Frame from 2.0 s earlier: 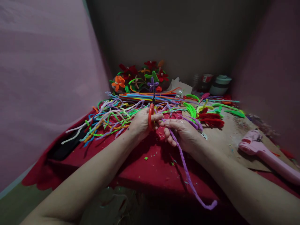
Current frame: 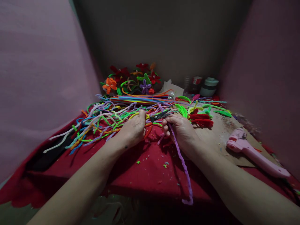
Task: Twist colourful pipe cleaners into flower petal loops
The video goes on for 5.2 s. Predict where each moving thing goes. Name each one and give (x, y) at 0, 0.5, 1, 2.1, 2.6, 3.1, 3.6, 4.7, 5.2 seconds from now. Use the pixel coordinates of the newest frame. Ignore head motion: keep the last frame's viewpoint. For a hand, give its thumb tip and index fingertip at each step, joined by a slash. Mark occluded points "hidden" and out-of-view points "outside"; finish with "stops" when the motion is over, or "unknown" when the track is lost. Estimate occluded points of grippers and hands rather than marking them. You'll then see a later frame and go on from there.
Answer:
scissors with red and yellow handles: (152, 119) (151, 119) (151, 118) (127, 134) (129, 132) stops
purple pipe cleaner: (181, 156) (181, 157) (180, 157) (179, 157) (180, 147) (173, 144) (158, 122) (147, 122) (142, 115)
left hand: (144, 127)/(147, 121) (142, 126)/(146, 119) (140, 126)/(146, 121) (122, 136)/(121, 134) (184, 171)/(192, 168) unknown
right hand: (166, 121)/(167, 120) (167, 120)/(169, 120) (166, 120)/(168, 121) (167, 116)/(168, 115) (171, 115)/(174, 113) (172, 110)/(175, 112) (163, 113)/(164, 115) (150, 132)/(154, 142) (150, 130)/(154, 139)

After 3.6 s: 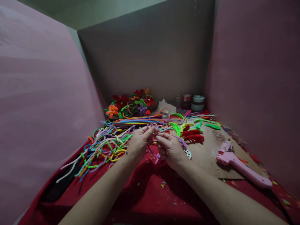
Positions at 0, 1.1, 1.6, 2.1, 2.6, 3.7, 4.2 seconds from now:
purple pipe cleaner: (152, 145) (144, 146) (139, 140) (149, 135) (148, 132) (152, 137) (152, 140)
left hand: (156, 126)/(157, 130) (135, 118)/(137, 127) (125, 117)/(128, 122) (155, 140)/(156, 141) (155, 137)/(155, 141) (154, 136)/(154, 138) (155, 136)/(152, 140)
right hand: (156, 137)/(157, 138) (147, 154)/(151, 164) (147, 152)/(151, 160) (151, 143)/(150, 151) (152, 142)/(151, 147) (153, 142)/(152, 145) (152, 143)/(152, 144)

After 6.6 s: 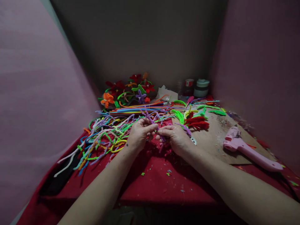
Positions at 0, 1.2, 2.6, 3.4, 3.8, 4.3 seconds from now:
left hand: (159, 125)/(153, 125) (155, 134)/(153, 137) (155, 127)/(152, 131) (155, 130)/(152, 134) (157, 130)/(155, 133) (159, 138)/(158, 133)
right hand: (158, 132)/(157, 134) (158, 135)/(160, 141) (156, 131)/(155, 137) (155, 132)/(155, 136) (156, 131)/(158, 136) (159, 129)/(160, 133)

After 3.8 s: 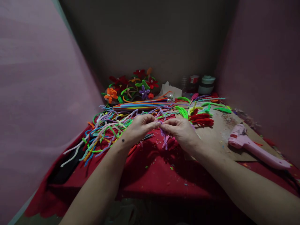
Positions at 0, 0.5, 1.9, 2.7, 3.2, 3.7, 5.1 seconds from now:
purple pipe cleaner: (162, 130) (164, 128) (166, 124) (166, 127) (165, 126) (167, 127) (169, 124)
left hand: (162, 124)/(159, 127) (164, 132)/(162, 127) (164, 124)/(164, 117) (163, 125)/(163, 121) (165, 126)/(162, 115) (165, 123)/(165, 121) (166, 132)/(167, 128)
right hand: (161, 125)/(162, 130) (164, 123)/(164, 127) (166, 119)/(169, 124) (165, 121)/(168, 126) (165, 122)/(168, 128) (166, 121)/(170, 127) (169, 118)/(172, 120)

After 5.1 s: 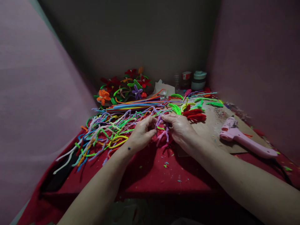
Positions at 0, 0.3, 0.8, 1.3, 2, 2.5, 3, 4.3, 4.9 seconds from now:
purple pipe cleaner: (160, 123) (158, 123) (159, 123) (153, 118) (155, 117) (154, 117) (156, 125) stops
left hand: (158, 131)/(159, 127) (157, 133)/(155, 131) (159, 124)/(155, 128) (153, 121)/(149, 124) (158, 124)/(156, 121) (158, 124)/(156, 121) (161, 126)/(159, 129) (156, 126)/(156, 127) (157, 133)/(154, 135)
right hand: (160, 116)/(163, 119) (159, 116)/(162, 120) (158, 116)/(160, 120) (154, 121)/(158, 123) (156, 120)/(159, 123) (155, 121)/(160, 128) (157, 116)/(157, 120) (156, 117)/(157, 123) (157, 116)/(162, 121)

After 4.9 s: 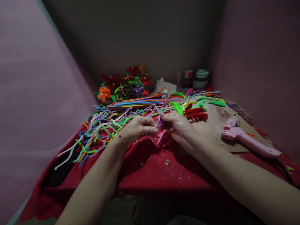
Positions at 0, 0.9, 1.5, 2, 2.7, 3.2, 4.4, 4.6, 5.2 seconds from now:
purple pipe cleaner: (159, 123) (157, 122) (157, 121) (155, 138) (157, 135) (156, 131) (155, 130) (154, 128) (154, 124)
left hand: (159, 131)/(155, 133) (158, 130)/(151, 132) (156, 127)/(153, 130) (154, 125)/(153, 125) (154, 123)/(153, 127) (156, 123)/(156, 125) (154, 127)/(150, 130) (153, 127)/(151, 129) (155, 123)/(152, 126)
right hand: (159, 114)/(164, 119) (157, 118)/(159, 117) (155, 118)/(156, 123) (150, 130)/(156, 135) (152, 128)/(155, 136) (156, 126)/(155, 127) (155, 134)/(155, 132) (152, 134)/(154, 134) (152, 130)/(157, 132)

